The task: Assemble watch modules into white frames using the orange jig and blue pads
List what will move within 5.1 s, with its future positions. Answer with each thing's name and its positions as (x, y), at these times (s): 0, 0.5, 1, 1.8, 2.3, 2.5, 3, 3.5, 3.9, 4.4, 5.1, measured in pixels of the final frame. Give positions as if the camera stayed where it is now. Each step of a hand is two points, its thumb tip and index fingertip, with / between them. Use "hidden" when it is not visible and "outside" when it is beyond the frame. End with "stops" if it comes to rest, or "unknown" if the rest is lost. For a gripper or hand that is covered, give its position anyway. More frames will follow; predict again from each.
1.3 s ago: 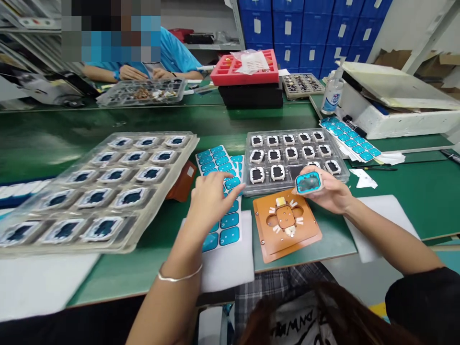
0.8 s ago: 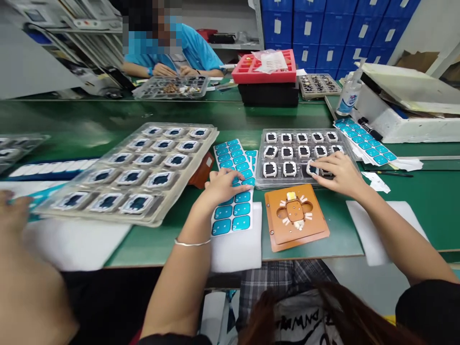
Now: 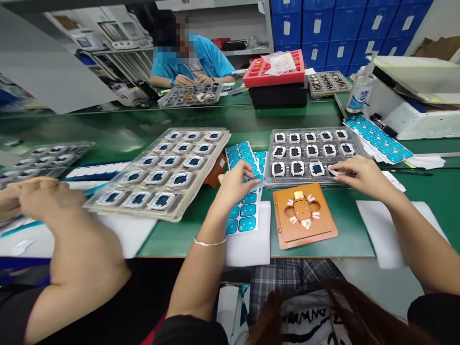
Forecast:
white watch frame: (335, 170) (313, 190) (311, 196) (302, 209) (313, 200) (325, 184) (337, 166) stops
white watch frame: (354, 166) (354, 166) (354, 166) (354, 166) (354, 166) (354, 166) (354, 167) (354, 168) (356, 168) (318, 195) (318, 194)
sheet of blue pads: (242, 189) (247, 171) (247, 171) (247, 171) (247, 171) (247, 171) (243, 189) (242, 189) (242, 190) (248, 173) (248, 173)
blue adhesive pad: (251, 177) (303, 213) (303, 212) (302, 211) (312, 200) (325, 185) hidden hidden hidden hidden hidden
blue adhesive pad: hidden hidden hidden hidden hidden hidden hidden hidden (253, 178) (300, 213) (303, 210)
left hand: (258, 180)/(254, 174) (289, 213)/(307, 217) (289, 214)/(304, 218) (302, 222)/(296, 203) (291, 204)/(292, 180) (260, 176)/(254, 168) (258, 179)/(250, 173) (258, 182)/(249, 176) (258, 186)/(249, 180) (286, 205)/(293, 209) (291, 213)/(304, 216)
right hand: (334, 175)/(328, 171) (318, 199)/(317, 196) (320, 203)/(314, 196) (308, 218)/(307, 211) (315, 219)/(313, 187) (331, 198)/(317, 177) (337, 172)/(329, 160) (348, 179)/(345, 166) (353, 170)/(349, 166) (321, 206)/(320, 207) (325, 204)/(318, 197)

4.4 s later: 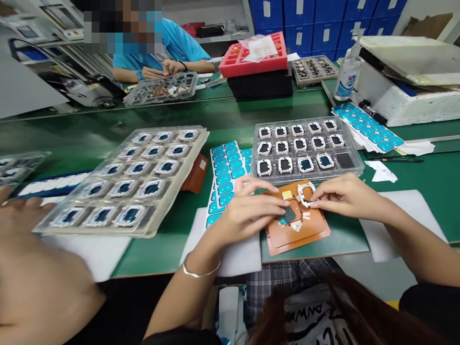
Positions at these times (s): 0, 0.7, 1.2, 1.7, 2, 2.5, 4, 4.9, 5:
white watch frame: (306, 195) (307, 193) (303, 197) (290, 208) (291, 209) (295, 211) (344, 160) stops
white watch frame: (336, 140) (336, 140) (336, 140) (336, 140) (336, 140) (336, 140) (336, 140) (346, 136) (340, 145)
sheet of blue pads: (229, 177) (229, 177) (229, 177) (229, 177) (229, 177) (229, 177) (230, 197) (231, 184) (231, 184)
left hand: (273, 208)/(282, 212) (279, 215)/(294, 217) (280, 229)/(297, 224) (295, 225)/(286, 199) (295, 223)/(285, 202) (292, 229)/(293, 186) (249, 192)/(236, 186) (281, 212)/(293, 215) (280, 211)/(290, 215)
right hand: (312, 205)/(311, 206) (316, 203)/(308, 196) (311, 207)/(305, 199) (298, 220)/(296, 208) (298, 221)/(297, 210) (299, 226)/(292, 193) (335, 153)/(332, 145) (348, 131)/(345, 124) (346, 135)/(339, 131)

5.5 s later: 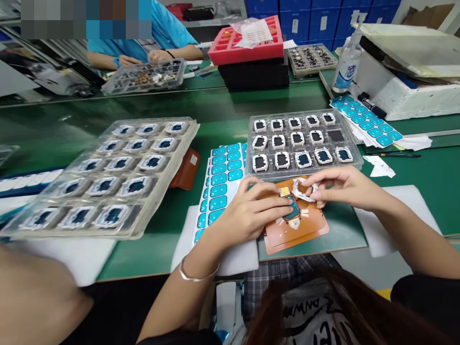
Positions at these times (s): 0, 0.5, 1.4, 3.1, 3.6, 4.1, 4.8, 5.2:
white watch frame: (305, 189) (302, 198) (289, 207) hidden hidden hidden (338, 134) (338, 134)
white watch frame: (316, 137) (316, 137) (316, 137) hidden hidden hidden (300, 187) (301, 187)
sheet of blue pads: (225, 180) (225, 180) (225, 180) (231, 192) (231, 193) (226, 194) (219, 185) (219, 185)
left hand: (279, 212)/(294, 213) (278, 213)/(294, 216) (291, 221)/(284, 199) (253, 187)/(242, 173) (251, 188)/(242, 175) (251, 183)/(241, 174) (274, 211)/(286, 217) (274, 219)/(292, 220)
right hand: (311, 198)/(301, 188) (310, 210)/(302, 198) (296, 222)/(294, 211) unknown

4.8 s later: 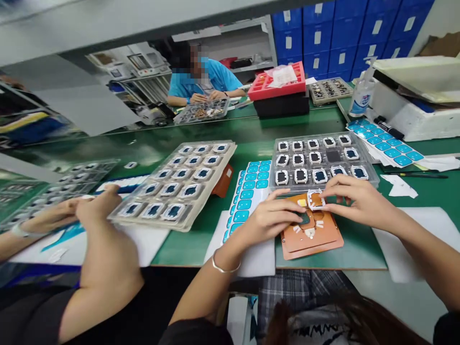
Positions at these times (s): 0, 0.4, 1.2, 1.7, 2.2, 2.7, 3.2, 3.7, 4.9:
white watch frame: (316, 199) (317, 199) (305, 216) (306, 218) (310, 211) (332, 192) (333, 156) stops
white watch frame: (344, 140) (344, 140) (344, 140) (344, 140) (344, 140) (344, 140) (344, 140) (345, 140) (319, 202)
blue adhesive pad: (302, 218) (307, 218) (305, 217) (306, 218) (308, 210) (332, 192) hidden hidden hidden
left hand: (291, 218)/(302, 225) (291, 226)/(307, 229) (306, 233)/(301, 207) (310, 232)/(304, 209) (303, 225)/(311, 196) (265, 186)/(263, 180) (266, 185)/(262, 180) (266, 189)/(259, 185) (293, 223)/(309, 227)
right hand: (324, 205)/(319, 201) (323, 207)/(319, 201) (312, 225)/(308, 222) (314, 225)/(305, 211) (316, 226)/(311, 197) (338, 186)/(314, 188) (344, 153)/(336, 153) (342, 144)/(340, 142) (328, 217)/(323, 204)

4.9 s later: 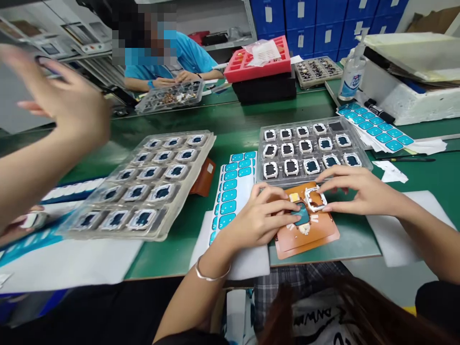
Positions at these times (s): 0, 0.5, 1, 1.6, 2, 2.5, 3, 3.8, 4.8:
white watch frame: (315, 198) (298, 213) (298, 215) (330, 177) (336, 147) (337, 125) stops
white watch frame: (320, 128) (320, 128) (320, 128) (320, 128) (320, 128) (320, 128) (321, 129) (315, 204) (316, 202)
sheet of blue pads: (234, 189) (234, 189) (234, 189) (238, 197) (235, 199) (235, 196) (235, 197) (239, 181) (239, 181)
blue adhesive pad: (300, 214) (300, 214) (300, 213) (325, 174) (330, 147) hidden hidden hidden hidden
left hand: (286, 219)/(303, 223) (301, 227)/(293, 200) (301, 227)/(295, 205) (247, 178)/(244, 176) (253, 208)/(246, 186) (248, 208)/(235, 205) (242, 217)/(234, 204) (281, 212)/(301, 219) (282, 214)/(306, 222)
right hand: (323, 210)/(317, 197) (308, 225)/(301, 213) (307, 225)/(304, 216) (335, 174)/(320, 177) (339, 147)/(327, 140) (331, 129)/(327, 124) (322, 135)/(318, 128) (323, 214)/(321, 208) (322, 210)/(314, 204)

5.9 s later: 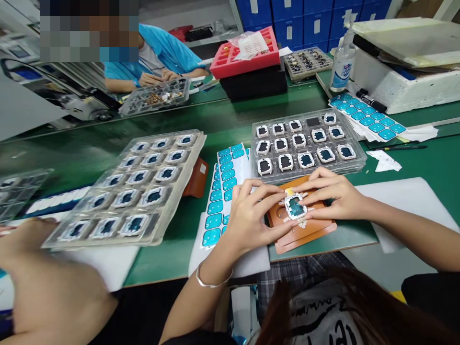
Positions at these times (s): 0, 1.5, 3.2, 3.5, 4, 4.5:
white watch frame: (295, 206) (319, 114) (311, 120) stops
white watch frame: (299, 140) (299, 140) hidden (305, 192) (300, 200) (294, 206)
sheet of blue pads: (231, 177) (229, 194) (231, 183) stops
blue adhesive pad: (295, 206) (319, 115) hidden hidden hidden hidden
left hand: (298, 221)/(290, 198) (246, 202)/(230, 193) (279, 212)/(303, 214) (282, 211)/(301, 215) (293, 216)/(290, 194) (299, 220)/(289, 197)
right hand: (304, 217)/(298, 209) (317, 122)/(310, 111) unknown

